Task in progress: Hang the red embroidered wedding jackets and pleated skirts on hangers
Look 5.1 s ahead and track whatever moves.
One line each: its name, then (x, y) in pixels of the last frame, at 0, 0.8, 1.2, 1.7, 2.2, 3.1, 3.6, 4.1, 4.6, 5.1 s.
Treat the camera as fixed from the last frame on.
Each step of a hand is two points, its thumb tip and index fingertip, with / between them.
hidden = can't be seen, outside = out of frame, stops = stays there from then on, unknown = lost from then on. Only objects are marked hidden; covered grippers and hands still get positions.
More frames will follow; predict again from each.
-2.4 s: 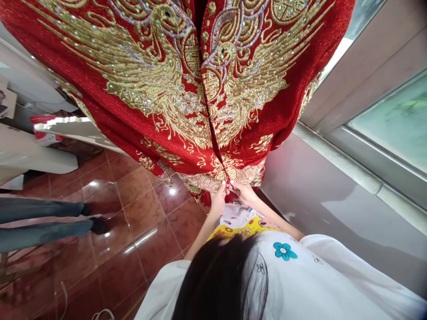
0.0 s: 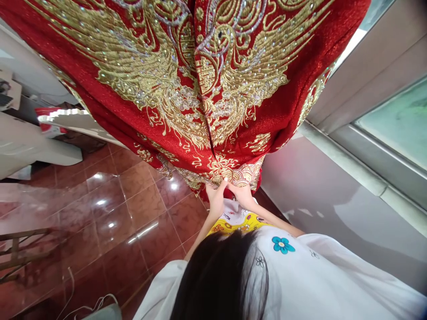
red embroidered wedding jacket: (200, 84) (200, 91) (203, 92) (203, 94) (204, 96) (206, 95) (208, 93) stops
right hand: (225, 181)/(228, 176) (226, 181)/(228, 174) (229, 180)/(231, 172) (229, 180)/(230, 174) (229, 183)/(231, 174) (226, 177)/(228, 179) (223, 187)/(227, 196) (221, 177)/(228, 184) (218, 173)/(222, 178) (221, 178)/(224, 176)

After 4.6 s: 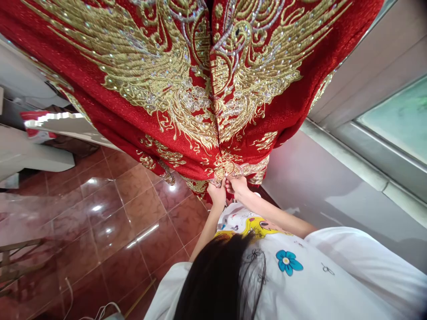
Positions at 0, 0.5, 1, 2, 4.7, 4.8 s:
right hand: (223, 174)/(228, 180) (227, 180)/(230, 178) (227, 181)/(229, 181) (222, 184)/(225, 184) outside outside

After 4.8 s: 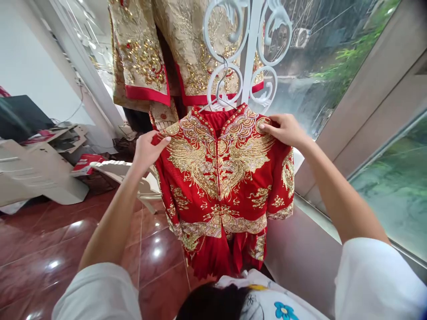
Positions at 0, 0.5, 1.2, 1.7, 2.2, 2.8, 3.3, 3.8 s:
red embroidered wedding jacket: (220, 169) (229, 170) (235, 172) (226, 175) (226, 166) (226, 171) (227, 167) (234, 177)
red pleated skirt: (223, 253) (226, 255) (237, 266) (223, 251) (227, 246) stops
white wire hanger: (220, 101) (236, 92) (239, 83) (224, 111) (228, 91) (225, 101) stops
left hand: (169, 136)/(160, 144) (167, 133)/(153, 146) (177, 121)/(164, 135) (183, 138)/(172, 148) (176, 120)/(163, 134) (202, 137)/(205, 118) (211, 132)/(213, 132) (163, 125)/(168, 119)
right hand: (258, 125)/(275, 130) (285, 123)/(309, 133) (283, 109)/(306, 117) (262, 130)/(280, 135) (266, 109)/(287, 117) (234, 139)/(233, 140) (224, 177)/(220, 179) (243, 234)/(240, 232)

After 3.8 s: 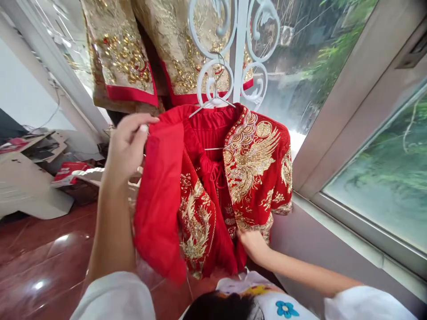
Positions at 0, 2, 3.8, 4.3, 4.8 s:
red embroidered wedding jacket: (230, 178) outside hidden hidden hidden
red pleated skirt: (210, 213) (210, 213) (210, 213) (215, 183) (219, 183)

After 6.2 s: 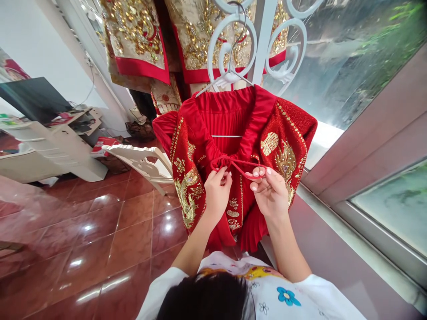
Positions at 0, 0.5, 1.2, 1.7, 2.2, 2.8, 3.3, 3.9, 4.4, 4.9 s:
red pleated skirt: (234, 169) (233, 166) (231, 166) (230, 168) (230, 169) (230, 172) (231, 171) (229, 165) (229, 164) (228, 161)
left hand: (227, 174)/(228, 167) (220, 174)/(213, 168) (214, 168)/(216, 169) (220, 172)/(220, 164) (218, 207)/(214, 213) (225, 182)/(227, 173) (224, 186)/(223, 181) (204, 255)/(205, 257) (220, 186)/(222, 184) (192, 178)/(200, 178)
right hand: (266, 170)/(261, 175) (274, 165)/(271, 169) (266, 178)/(261, 188) (258, 182)/(256, 194) (249, 179)/(241, 183) (232, 165)/(233, 149) (239, 180)/(243, 179) (244, 229)/(241, 228) (226, 187)/(223, 187) (228, 208)/(227, 214)

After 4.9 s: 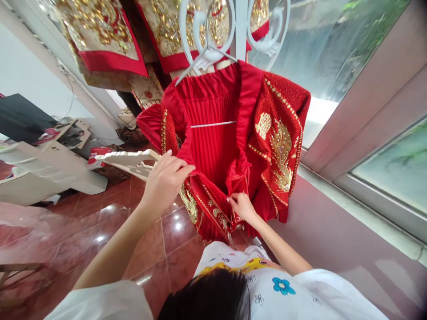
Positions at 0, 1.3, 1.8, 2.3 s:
red pleated skirt: (223, 151) (226, 174) (229, 187) (227, 194)
white wire hanger: (209, 69) (210, 89) (221, 91) (266, 70)
right hand: (231, 199)/(231, 205) (312, 92)/(302, 95) (286, 125)/(278, 129) (289, 143)/(283, 144)

